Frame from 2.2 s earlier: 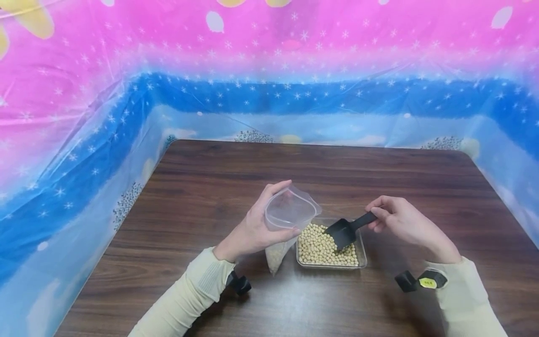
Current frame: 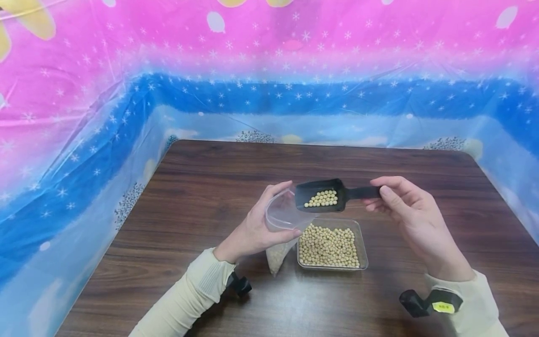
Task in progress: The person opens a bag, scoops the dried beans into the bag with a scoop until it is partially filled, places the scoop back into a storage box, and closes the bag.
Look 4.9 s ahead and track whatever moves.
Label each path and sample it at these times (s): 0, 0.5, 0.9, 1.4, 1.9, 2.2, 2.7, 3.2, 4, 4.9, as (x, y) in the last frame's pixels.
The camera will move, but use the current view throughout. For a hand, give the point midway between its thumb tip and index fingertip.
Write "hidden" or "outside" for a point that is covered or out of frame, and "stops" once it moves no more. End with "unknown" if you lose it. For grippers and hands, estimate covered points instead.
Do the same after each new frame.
black plastic scoop: (335, 195) (329, 199) (336, 194) (352, 217) (347, 228) (344, 232) (347, 230) (357, 217) (347, 192) (327, 197)
right hand: (366, 188) (362, 193) (373, 187) (364, 191) (358, 207) (356, 215) (361, 211) (372, 202) (378, 185) (368, 193)

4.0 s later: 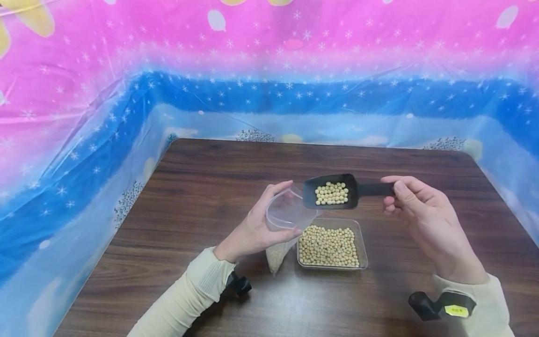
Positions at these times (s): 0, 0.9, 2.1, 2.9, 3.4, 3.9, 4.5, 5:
black plastic scoop: (347, 191) (327, 197) (355, 233) (346, 230) (362, 210) (359, 187) (337, 191) (333, 194)
right hand: (378, 184) (368, 192) (366, 208) (357, 214) (373, 196) (383, 181) (373, 185) (370, 190)

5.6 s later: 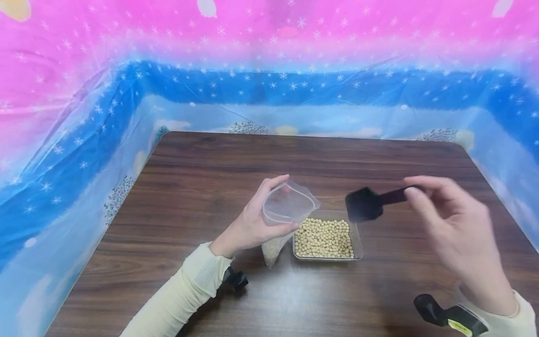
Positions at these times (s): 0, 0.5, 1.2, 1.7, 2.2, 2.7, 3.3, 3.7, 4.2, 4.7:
black plastic scoop: (376, 201) (354, 229) (338, 229) (337, 228) (347, 216) (361, 193) (346, 180) (337, 185) stops
right hand: (395, 186) (363, 208) (358, 219) (355, 219) (367, 212) (386, 197) (383, 183) (374, 187) stops

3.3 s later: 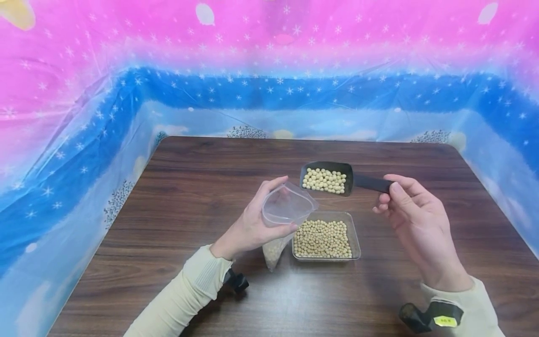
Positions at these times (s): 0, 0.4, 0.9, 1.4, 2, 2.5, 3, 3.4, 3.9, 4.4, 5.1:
black plastic scoop: (342, 180) (333, 185) (332, 186) (333, 187) (370, 193) (352, 232) (334, 229) (331, 228) (341, 218) (362, 193) (341, 187)
right hand: (377, 182) (369, 186) (367, 188) (368, 190) (394, 189) (356, 208) (353, 217) (348, 218) (360, 211) (386, 198) (378, 193)

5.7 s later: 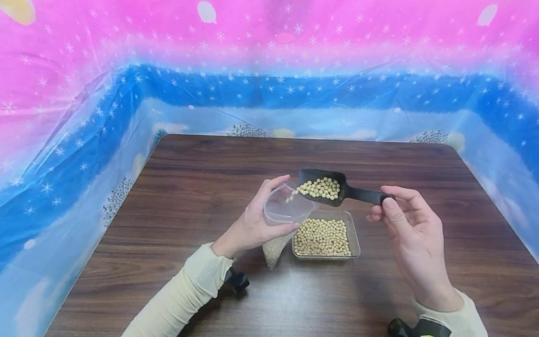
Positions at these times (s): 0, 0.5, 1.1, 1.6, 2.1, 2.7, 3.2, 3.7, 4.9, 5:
black plastic scoop: (338, 189) (335, 192) (369, 198) (351, 230) (344, 227) (331, 228) (335, 223) (350, 210) (339, 192) (338, 193)
right hand: (372, 194) (370, 199) (391, 193) (355, 207) (357, 210) (349, 216) (352, 215) (368, 207) (372, 198) (372, 198)

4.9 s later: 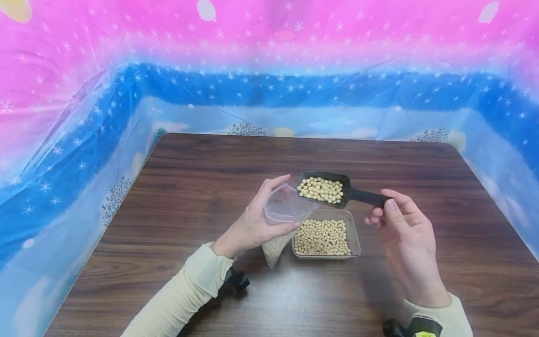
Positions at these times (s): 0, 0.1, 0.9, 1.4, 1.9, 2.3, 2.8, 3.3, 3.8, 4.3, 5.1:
black plastic scoop: (339, 191) (338, 191) (339, 191) (340, 191) (340, 191) (339, 193) (338, 194) (344, 198) (347, 230) (352, 230) (341, 228)
right hand: (373, 197) (372, 197) (375, 197) (376, 198) (377, 198) (376, 199) (376, 202) (383, 205) (346, 213) (353, 208) (353, 211)

